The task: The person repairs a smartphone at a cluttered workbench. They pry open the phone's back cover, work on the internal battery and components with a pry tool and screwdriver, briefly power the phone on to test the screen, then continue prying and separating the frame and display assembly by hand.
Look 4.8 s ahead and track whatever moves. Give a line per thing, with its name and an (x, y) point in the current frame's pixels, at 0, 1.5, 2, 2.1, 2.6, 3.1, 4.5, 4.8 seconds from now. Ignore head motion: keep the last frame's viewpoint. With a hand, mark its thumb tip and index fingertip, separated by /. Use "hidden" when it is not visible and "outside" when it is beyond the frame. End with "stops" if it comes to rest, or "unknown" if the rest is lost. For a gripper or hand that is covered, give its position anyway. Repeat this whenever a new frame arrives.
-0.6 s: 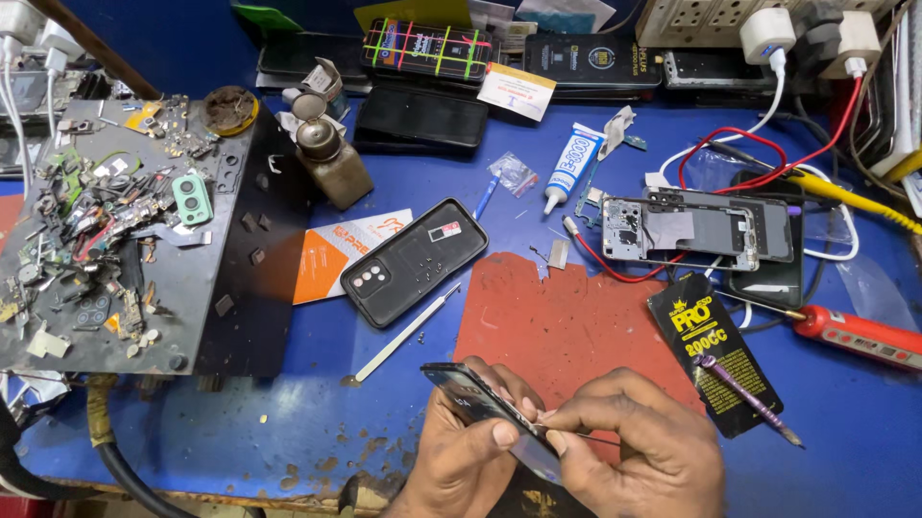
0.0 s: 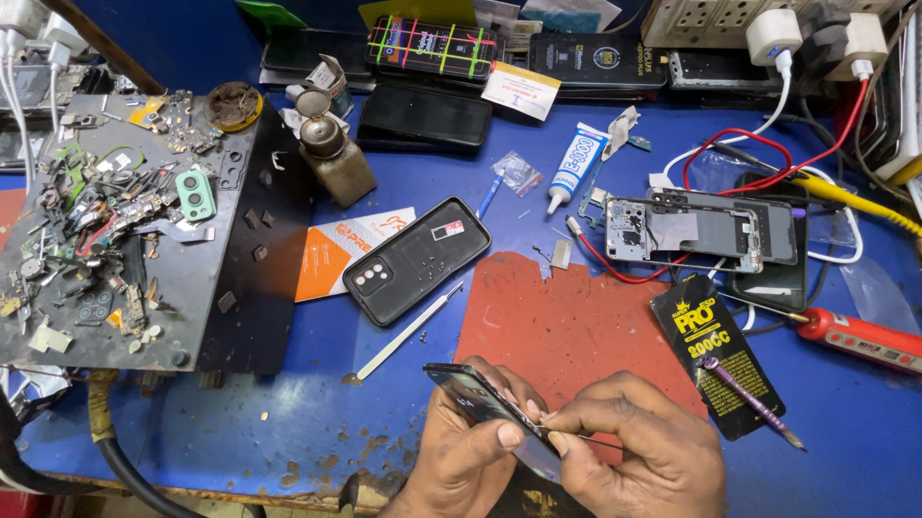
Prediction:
black smartphone with exposed battery: (497, 417) (499, 422) (499, 423) (498, 422) (514, 383) (542, 379) (518, 374) (520, 382)
thin flat metal pry blade: (583, 437) (584, 440) (580, 440) (577, 440) (633, 354) (636, 416) hidden hidden
left hand: (512, 431)/(499, 403) (520, 436)/(506, 403) (519, 439)/(505, 406) (518, 437)/(505, 404) (525, 376)/(520, 347) (461, 332)/(513, 322) (540, 430)/(490, 292) (530, 441)/(505, 299)
right hand: (560, 436)/(558, 410) (563, 438)/(564, 418) (559, 441)/(562, 417) (560, 440)/(562, 420) (657, 366)/(648, 349) (603, 425)/(591, 400) (645, 403)/(643, 372) (650, 367)/(652, 350)

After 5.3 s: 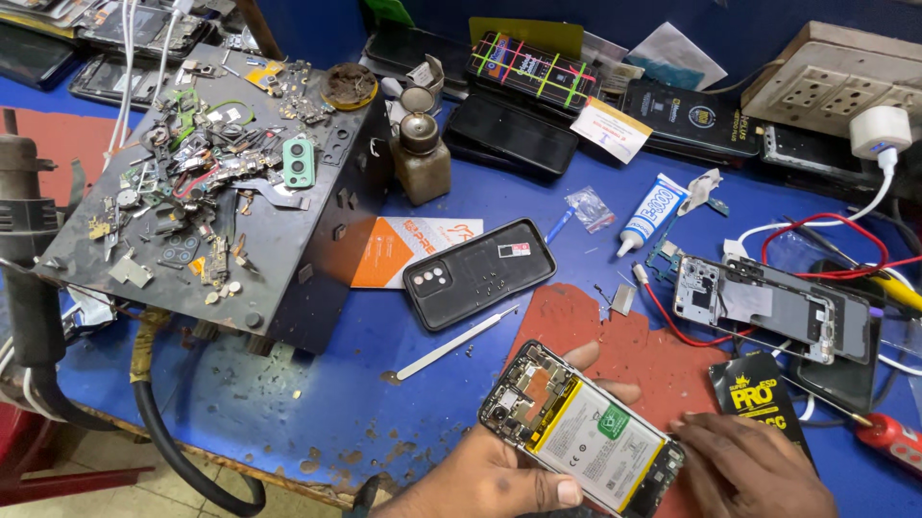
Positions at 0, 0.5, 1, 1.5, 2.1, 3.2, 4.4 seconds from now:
black smartphone with exposed battery: (581, 430) (586, 427) (567, 470) (539, 429) (546, 441) stops
thin flat metal pry blade: hidden hidden (706, 442) (681, 451) (643, 483) (644, 483) (650, 489)
left hand: (582, 495)/(588, 350) (595, 502)/(591, 356) (589, 496)/(581, 446) (530, 419)/(528, 393) (555, 453)/(540, 422) (561, 460)/(545, 422) (563, 466)/(547, 425)
right hand: (685, 447)/(685, 419) (672, 498)/(665, 474) (616, 506)/(601, 486) (683, 462)/(686, 450) (620, 493)/(622, 470) (611, 489)/(608, 460) (613, 488)/(614, 463)

